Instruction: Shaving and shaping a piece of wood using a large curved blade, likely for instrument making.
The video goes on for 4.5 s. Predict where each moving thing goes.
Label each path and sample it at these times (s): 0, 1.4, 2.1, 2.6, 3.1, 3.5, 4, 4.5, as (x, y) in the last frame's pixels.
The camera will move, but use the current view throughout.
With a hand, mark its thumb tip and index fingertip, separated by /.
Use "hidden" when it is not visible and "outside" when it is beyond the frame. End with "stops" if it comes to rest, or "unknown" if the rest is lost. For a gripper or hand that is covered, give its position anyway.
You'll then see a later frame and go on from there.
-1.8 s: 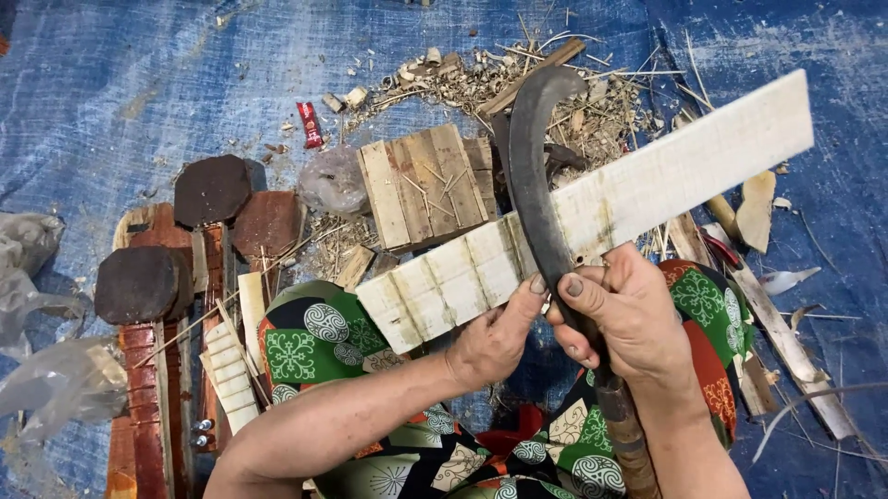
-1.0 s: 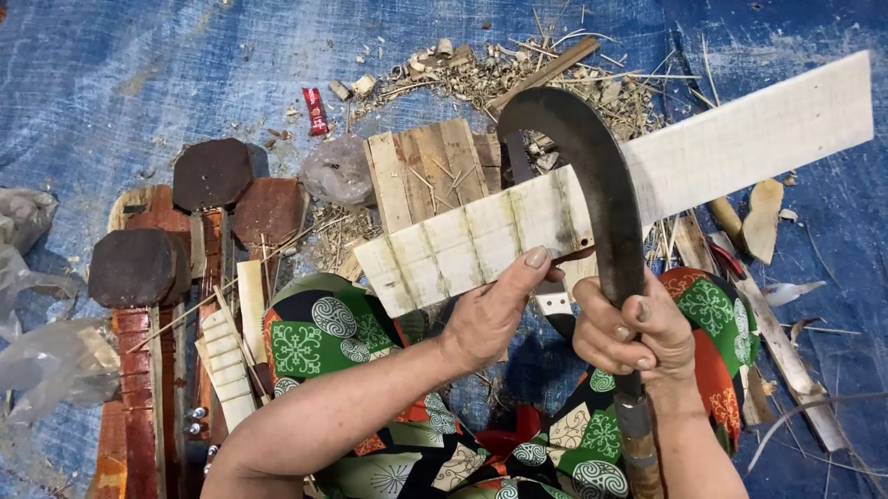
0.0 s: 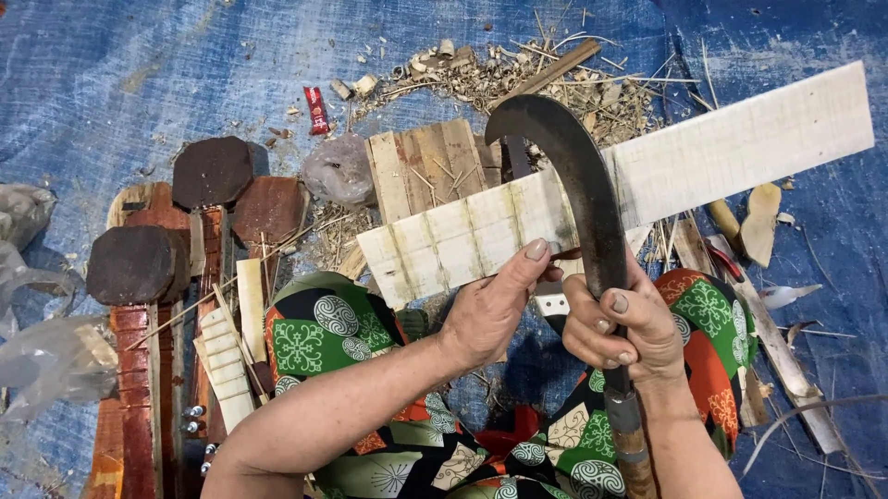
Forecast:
hooked billhook knife with wooden handle: (606, 277) (619, 278) (527, 280) (519, 275) (535, 272) (532, 273) (542, 275) (571, 279)
pale wooden instrument neck with fretboard: (617, 189) (589, 192) (567, 171) (534, 182) (551, 185) (549, 181) (547, 181) (584, 191)
left hand: (541, 250)/(563, 252) (530, 237)/(572, 232) (501, 210)/(540, 228) (483, 200)/(523, 216) (498, 203)/(544, 216) (500, 203)/(546, 214) (501, 213)/(539, 218) (531, 240)/(569, 242)
right hand: (607, 295)/(591, 236) (652, 265)/(593, 252) (521, 301)/(547, 235) (551, 496)/(549, 411) unknown

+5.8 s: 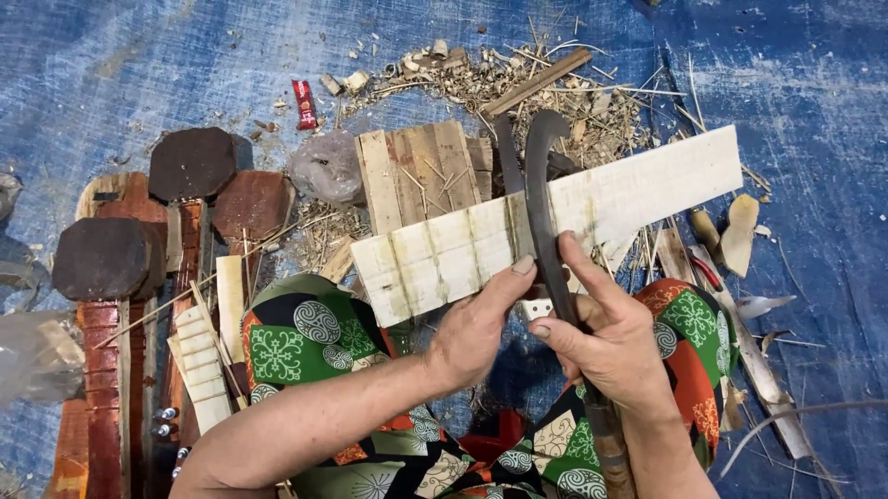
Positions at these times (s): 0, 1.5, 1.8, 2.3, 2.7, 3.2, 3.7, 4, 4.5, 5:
hooked billhook knife with wooden handle: (558, 288) (555, 286) (557, 288) (558, 288) (558, 286) (556, 286) (557, 282) (557, 282) (556, 284) (606, 283)
pale wooden instrument neck with fretboard: (558, 218) (596, 219) (597, 216) (601, 217) (600, 215) (589, 217) (598, 221) (591, 226) (577, 232) (604, 220)
left hand: (516, 274)/(549, 264) (523, 250)/(550, 252) (528, 261)/(547, 265) (535, 255)/(552, 258) (531, 260)/(550, 257) (536, 269)/(542, 262) (549, 281)/(546, 269) (551, 275)/(544, 275) (528, 291)/(533, 317) (473, 231)/(500, 176)
right hand: (539, 334)/(564, 238) (566, 321)/(568, 252) (565, 321)/(567, 240) (569, 326)/(568, 241) (566, 320)/(568, 236) (562, 315)/(566, 246) (562, 309)/(571, 263) (565, 307)/(580, 279) (568, 309)/(571, 286) (618, 274)/(616, 275)

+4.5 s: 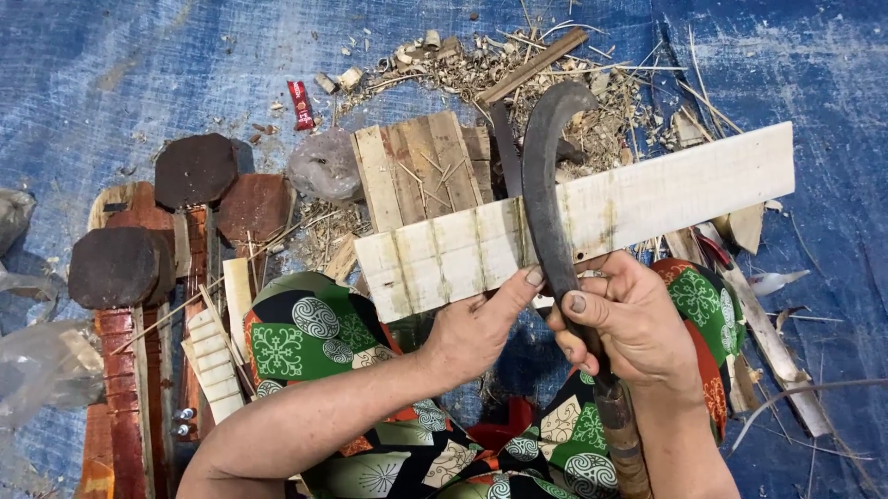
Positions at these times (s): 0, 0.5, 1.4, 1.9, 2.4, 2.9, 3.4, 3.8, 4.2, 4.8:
hooked billhook knife with wooden handle: (561, 272) (611, 269) (539, 271) (538, 281) (539, 282) (543, 283) (553, 278) (536, 281) stops
pale wooden instrument neck with fretboard: (580, 218) (603, 205) (614, 197) (606, 201) (607, 206) (614, 212) (625, 217) (616, 201) stops
left hand: (530, 280)/(538, 306) (468, 222)/(496, 164) (488, 240)/(488, 224) (495, 240)/(490, 222) (499, 242)/(486, 236) (507, 245)/(493, 242) (523, 258)/(508, 242) (496, 243)/(478, 238) (501, 245)/(481, 241) (502, 251)/(481, 247)
right hand: (573, 297)/(576, 273) (623, 260)/(621, 261) (549, 283)/(544, 247) (534, 305)/(539, 236) (541, 307)/(541, 247) (550, 305)/(549, 257) (554, 301)/(555, 259) (540, 300)/(541, 255) (544, 306)/(544, 257) (544, 309)/(544, 267)

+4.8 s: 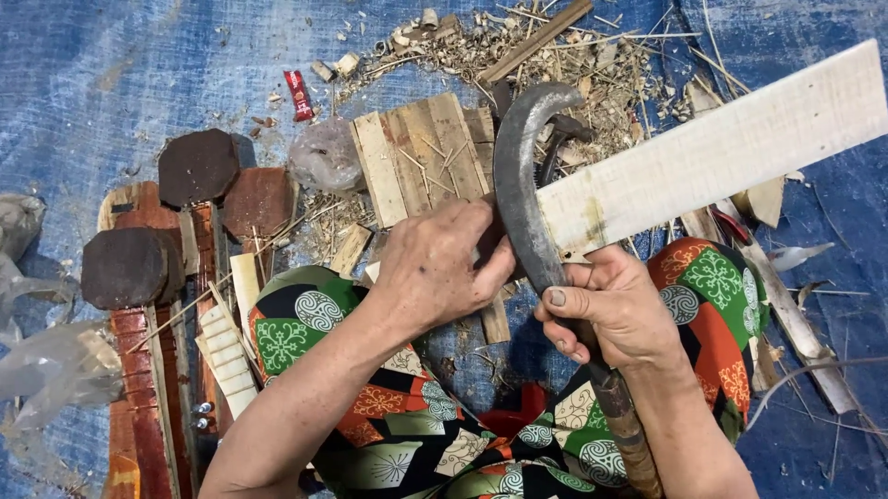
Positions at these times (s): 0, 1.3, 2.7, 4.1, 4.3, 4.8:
hooked billhook knife with wooden handle: (547, 272) (533, 278) (588, 273) (581, 272) stops
pale wooden instrument neck with fretboard: (631, 187) (620, 184) (607, 168) (623, 193) (627, 194) (628, 199)
left hand: (509, 240)/(488, 236) (473, 213)/(463, 233) (500, 226)/(490, 215) (505, 235)/(503, 205) (505, 239)/(505, 208) (509, 246)/(506, 211)
right hand: (555, 297)/(555, 254) (543, 299)/(541, 262) (596, 278)/(571, 246) (561, 300)/(568, 287) (560, 304)/(570, 298) (556, 296)/(581, 314)

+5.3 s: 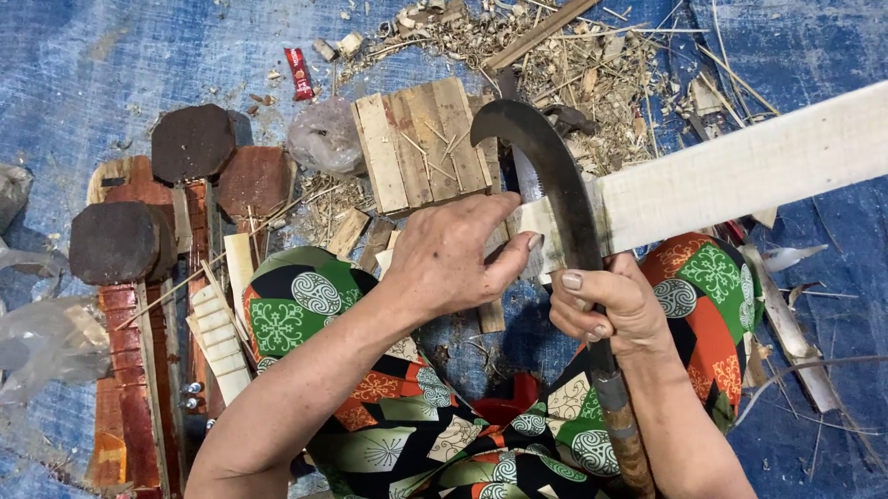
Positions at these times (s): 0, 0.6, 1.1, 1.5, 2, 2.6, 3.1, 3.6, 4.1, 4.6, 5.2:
hooked billhook knife with wooden handle: (584, 258) (593, 254) (609, 261) (594, 264) (589, 266) (587, 270) (586, 264) (588, 263) (570, 264) (624, 270) (543, 270)
pale wooden instrument neck with fretboard: (645, 200) (650, 197) (644, 166) (629, 169) (631, 165) (624, 172) (624, 173) (633, 171) (598, 181) (633, 170) (606, 175)
left hand: (523, 236)/(519, 200) (523, 232)/(516, 195) (511, 216)/(501, 188) (507, 214)/(499, 184) (505, 215)/(498, 181) (505, 218)/(500, 189) (510, 219)/(503, 185) (516, 217)/(506, 184) (510, 213)/(496, 184) (520, 206)/(514, 183) (497, 219)/(484, 211)
right hand: (565, 280)/(587, 299) (592, 268)/(607, 288) (600, 277)/(602, 278) (580, 288)/(580, 279) (575, 294)/(576, 281) (565, 297)/(564, 264) (564, 293)/(567, 260) (568, 287)/(575, 263) (546, 285)/(564, 272) (680, 240)/(591, 237) (541, 291)/(571, 203)

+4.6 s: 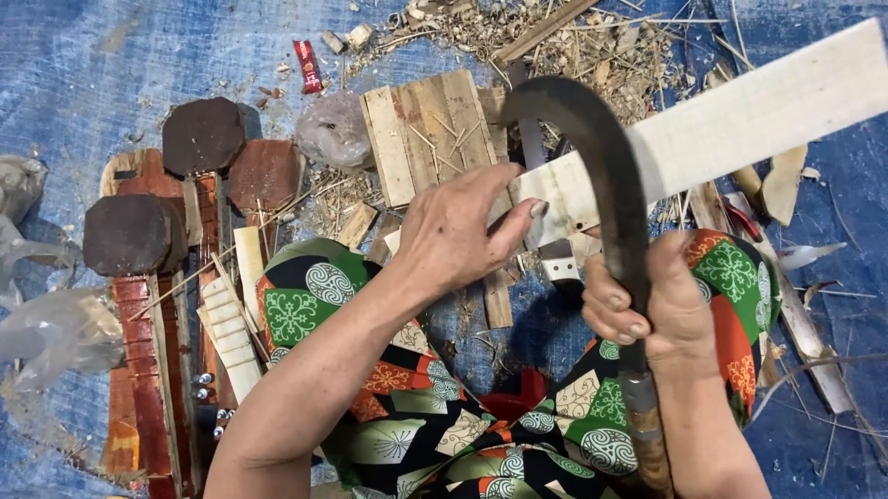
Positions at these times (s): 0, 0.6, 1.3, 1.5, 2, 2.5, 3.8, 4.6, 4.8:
hooked billhook knife with wooden handle: (627, 263) (546, 263) (544, 260) (543, 261) (546, 263) (640, 269) (592, 260) (660, 256) (656, 253)
pale wooden instrument neck with fretboard: (638, 162) (611, 168) (604, 176) (607, 178) (604, 184) (582, 180) (627, 167) (616, 168) (619, 167)
left hand: (523, 199)/(518, 176) (500, 212)/(487, 204) (501, 208)/(483, 211) (501, 211)/(486, 214) (503, 209)/(489, 220) (501, 200)/(493, 199) (514, 207)/(512, 180) (507, 200)/(503, 181) (509, 199)/(500, 182)
right hand: (685, 233)/(594, 230) (543, 284)/(575, 196) (549, 286)/(554, 219) (549, 287)/(551, 229) (543, 281)/(550, 227) (666, 267)/(595, 226) (607, 253)/(584, 239) (712, 221)/(657, 255) (696, 224)/(635, 207)

